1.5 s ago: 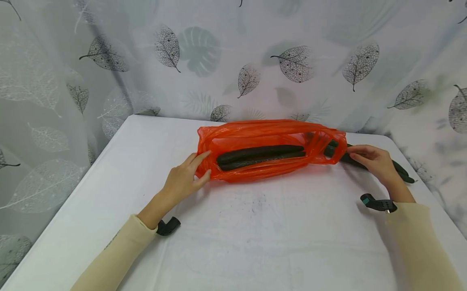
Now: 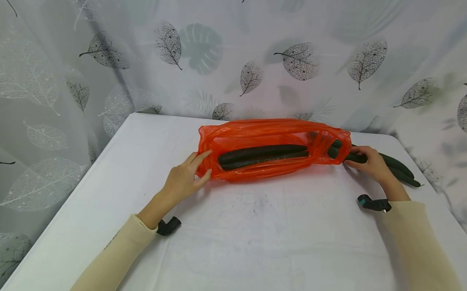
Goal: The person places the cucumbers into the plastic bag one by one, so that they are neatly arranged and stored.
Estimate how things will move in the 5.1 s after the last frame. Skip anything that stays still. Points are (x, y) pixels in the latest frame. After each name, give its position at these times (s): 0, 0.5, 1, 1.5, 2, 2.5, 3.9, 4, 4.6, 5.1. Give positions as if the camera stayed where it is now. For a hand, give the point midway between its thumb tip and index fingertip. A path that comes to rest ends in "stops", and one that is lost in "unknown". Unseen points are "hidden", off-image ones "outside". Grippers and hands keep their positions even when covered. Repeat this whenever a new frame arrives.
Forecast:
dark green cucumber with thin tapered tip: (374, 163) (374, 164) (374, 167) (377, 167) (378, 165) (382, 159) (381, 148) (380, 148) (357, 150) (341, 155)
right hand: (351, 156) (350, 156) (349, 158) (352, 158) (360, 157) (373, 152) (373, 143) (370, 142) (346, 146) (328, 152)

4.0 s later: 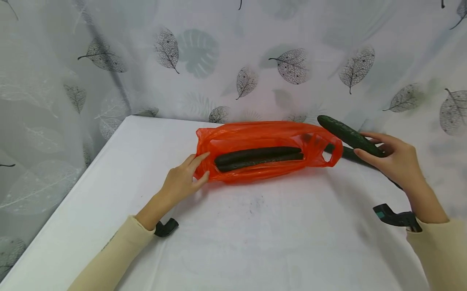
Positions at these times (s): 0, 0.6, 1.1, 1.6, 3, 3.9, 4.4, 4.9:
dark green cucumber with thin tapered tip: (370, 148) (349, 150) (334, 155) (325, 157) (280, 155) (269, 150) (261, 149) (258, 147)
right hand: (361, 143) (338, 146) (322, 152) (310, 156) (266, 157) (254, 153) (248, 151) (243, 150)

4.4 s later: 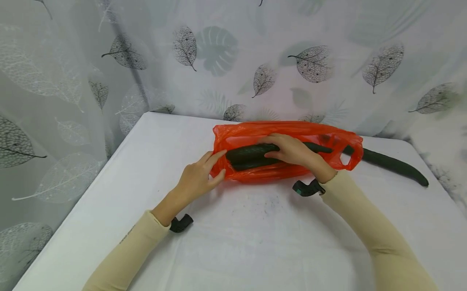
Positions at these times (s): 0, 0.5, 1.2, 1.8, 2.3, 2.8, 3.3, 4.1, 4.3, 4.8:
right hand: (264, 150) (258, 149) (259, 143) (259, 142) (259, 147) (261, 150) (267, 151) (273, 151) (279, 151) (290, 150)

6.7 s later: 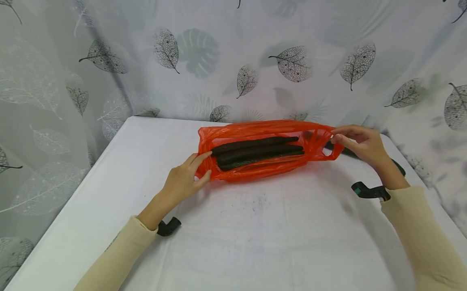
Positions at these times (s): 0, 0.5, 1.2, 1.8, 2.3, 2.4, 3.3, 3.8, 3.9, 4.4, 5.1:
long curved dark green cucumber: (358, 152) (358, 152) (358, 152) (359, 150) (358, 150) (359, 150) (362, 152) (364, 152) (365, 151) (368, 144) (375, 138)
right hand: (338, 136) (353, 132) (351, 136) (344, 142) (345, 148) (346, 148) (345, 149) (347, 148) (348, 147) (355, 141) (362, 135)

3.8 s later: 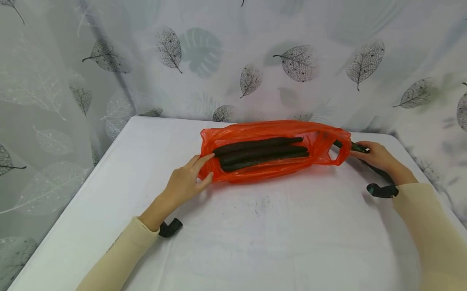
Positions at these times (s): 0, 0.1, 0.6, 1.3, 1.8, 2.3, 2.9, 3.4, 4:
long curved dark green cucumber: (371, 154) (372, 153) (376, 146) (383, 141) (378, 144) (362, 151) (337, 159) (317, 159) (301, 157)
right hand: (353, 150) (354, 149) (362, 142) (369, 136) (364, 143) (349, 154) (328, 167) (306, 162) (288, 160)

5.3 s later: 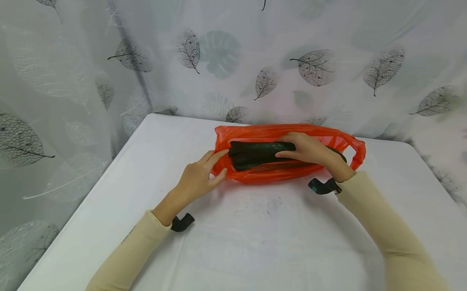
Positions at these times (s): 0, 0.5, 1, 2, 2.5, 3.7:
long curved dark green cucumber: (292, 150) (287, 146) (283, 145) (281, 140) (278, 134) (277, 136)
right hand: (279, 153) (272, 149) (269, 146) (267, 140) (267, 135) (266, 136)

